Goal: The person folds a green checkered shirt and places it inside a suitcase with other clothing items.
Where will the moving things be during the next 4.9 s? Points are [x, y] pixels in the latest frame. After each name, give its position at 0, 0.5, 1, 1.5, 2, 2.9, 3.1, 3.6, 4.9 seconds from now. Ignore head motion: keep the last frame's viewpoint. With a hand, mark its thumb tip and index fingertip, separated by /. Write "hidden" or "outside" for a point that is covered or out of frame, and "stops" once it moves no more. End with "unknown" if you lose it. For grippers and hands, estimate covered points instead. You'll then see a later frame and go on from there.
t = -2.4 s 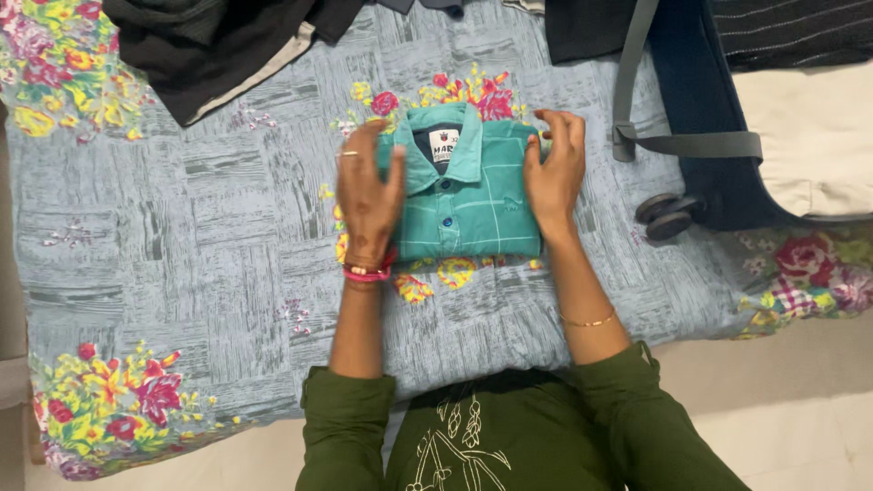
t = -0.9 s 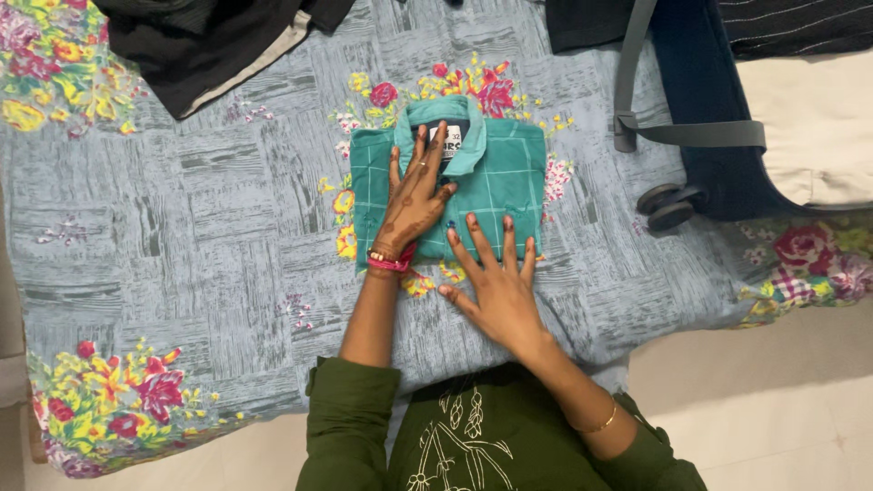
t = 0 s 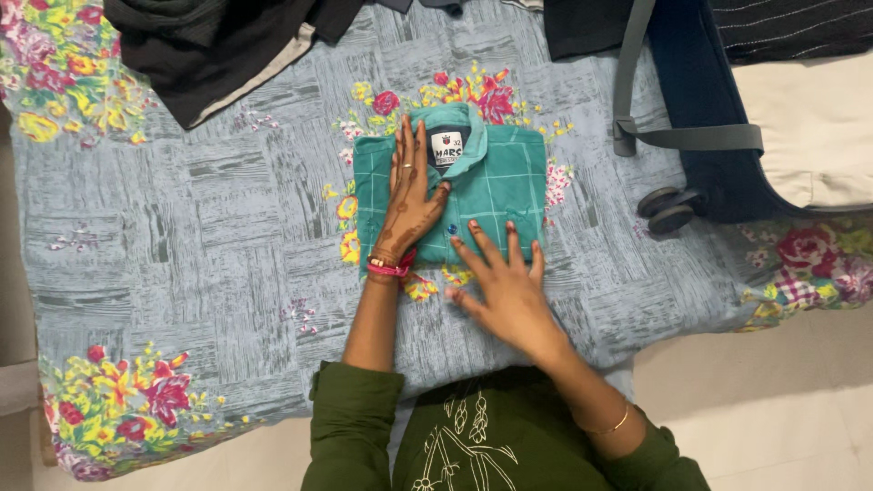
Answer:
left hand: [453, 183]/[418, 121] [456, 180]/[417, 122] [464, 182]/[444, 174] [460, 189]/[444, 182] [462, 190]/[445, 182] [439, 167]/[413, 129] [426, 165]/[396, 129] [376, 174]/[323, 159] [387, 193]/[384, 150]
right hand: [452, 289]/[459, 240] [470, 189]/[467, 177] [478, 186]/[480, 174] [474, 176]/[476, 135] [465, 184]/[471, 133] [460, 158]/[477, 119] [465, 162]/[479, 126] [528, 178]/[561, 148] [523, 184]/[540, 133]

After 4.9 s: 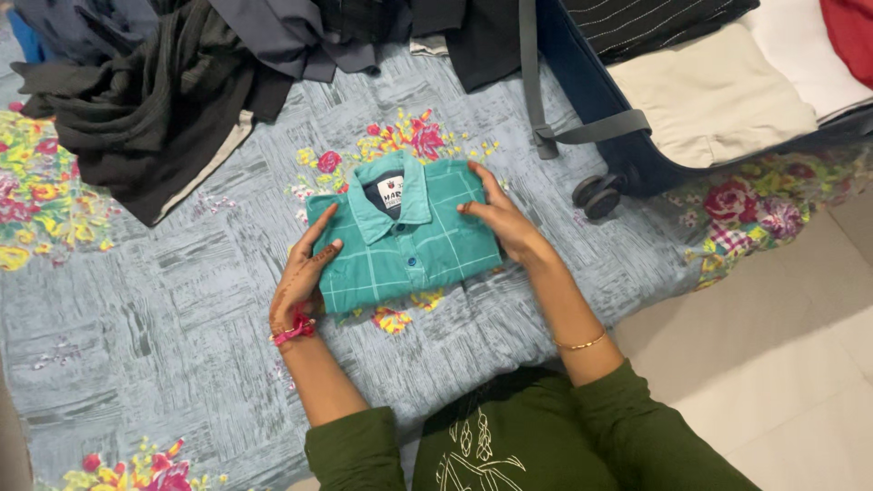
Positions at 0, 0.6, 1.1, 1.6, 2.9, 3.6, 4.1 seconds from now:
folded green checkered shirt: [404, 236] [429, 255] [556, 241] [727, 100] [694, 108] [677, 103] [677, 103]
left hand: [344, 244]/[334, 208] [367, 276]/[354, 232] [479, 277]/[461, 199] [632, 147]/[630, 49] [696, 194]/[731, 75] [692, 158]/[685, 112] [709, 140]/[709, 83]
right hand: [461, 211]/[466, 166] [493, 245]/[473, 187] [659, 241]/[644, 160] [846, 90]/[834, 3] [754, 90]/[782, 23] [710, 126]/[724, 76] [744, 99]/[773, 59]

